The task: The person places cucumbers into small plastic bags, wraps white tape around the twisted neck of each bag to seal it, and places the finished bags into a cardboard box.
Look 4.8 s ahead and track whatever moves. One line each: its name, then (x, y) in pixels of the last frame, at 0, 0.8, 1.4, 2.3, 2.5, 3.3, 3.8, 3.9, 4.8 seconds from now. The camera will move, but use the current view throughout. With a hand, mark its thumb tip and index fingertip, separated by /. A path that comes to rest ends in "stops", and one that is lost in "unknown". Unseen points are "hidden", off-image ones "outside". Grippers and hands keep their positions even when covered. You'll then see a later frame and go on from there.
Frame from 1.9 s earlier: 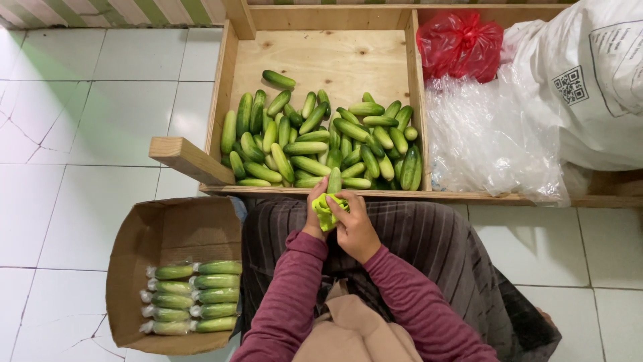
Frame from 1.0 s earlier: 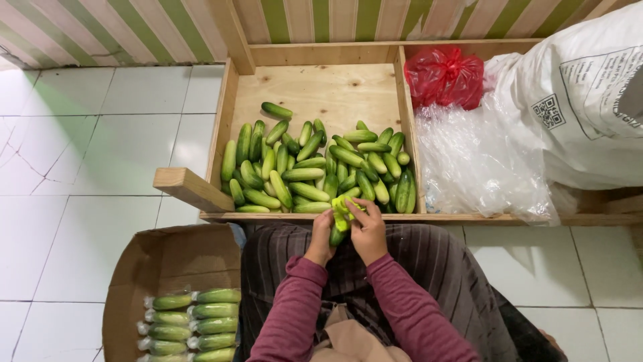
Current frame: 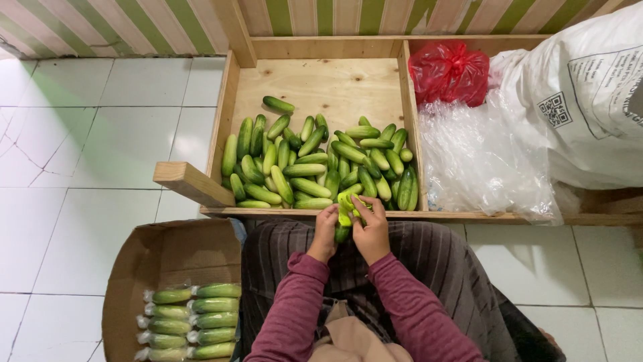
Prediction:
yellow-green cloth: (349, 208) (354, 201) (344, 209) (355, 201) (341, 214) (338, 216) (351, 207) stops
right hand: (351, 213)/(352, 196) (357, 207)/(359, 191) (354, 218)/(347, 198) (359, 209)/(361, 191) (345, 222)/(343, 202) (345, 224)/(339, 204) (359, 216)/(355, 196) stops

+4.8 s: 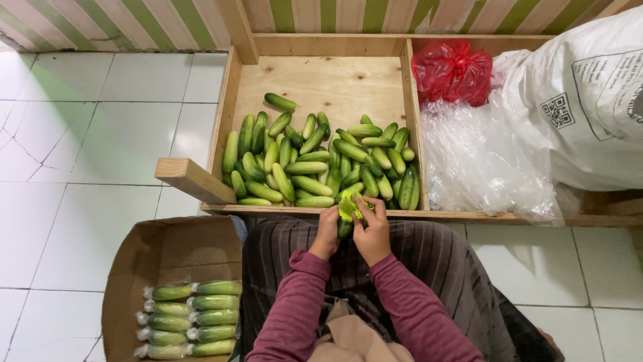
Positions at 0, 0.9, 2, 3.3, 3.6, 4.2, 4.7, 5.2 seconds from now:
yellow-green cloth: (351, 205) (345, 211) (358, 199) (342, 214) (354, 205) (353, 206) (333, 222) (347, 212)
left hand: (345, 204)/(350, 204) (340, 201)/(346, 198) (349, 205)/(352, 205) (337, 198)/(342, 200) (346, 206)/(350, 205) (343, 200)/(351, 201) (331, 196)/(339, 199) (337, 203)/(342, 202)
right hand: (356, 211)/(356, 193) (347, 222)/(347, 202) (360, 209)/(363, 192) (349, 223)/(343, 205) (358, 213)/(359, 196) (360, 212)/(357, 195) (344, 232)/(334, 215) (348, 222)/(348, 204)

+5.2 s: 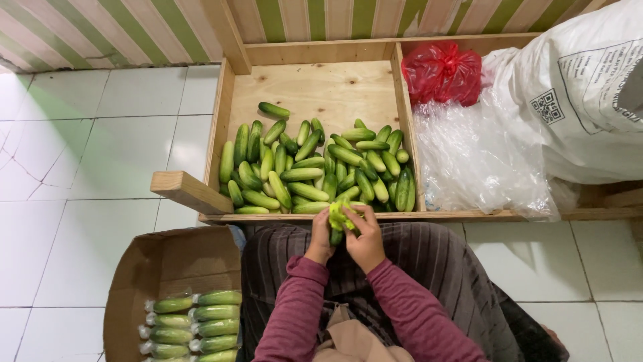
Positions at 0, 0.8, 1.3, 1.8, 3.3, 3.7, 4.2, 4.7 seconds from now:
yellow-green cloth: (342, 214) (337, 217) (353, 206) (330, 226) (342, 213) (348, 208) (331, 224) (349, 208)
right hand: (344, 225)/(342, 207) (342, 225)/(338, 209) (358, 212)/(356, 197) (340, 234)/(329, 218) (346, 223)/(342, 206) (353, 218)/(349, 201) (335, 232)/(331, 215) (355, 216)/(351, 199)

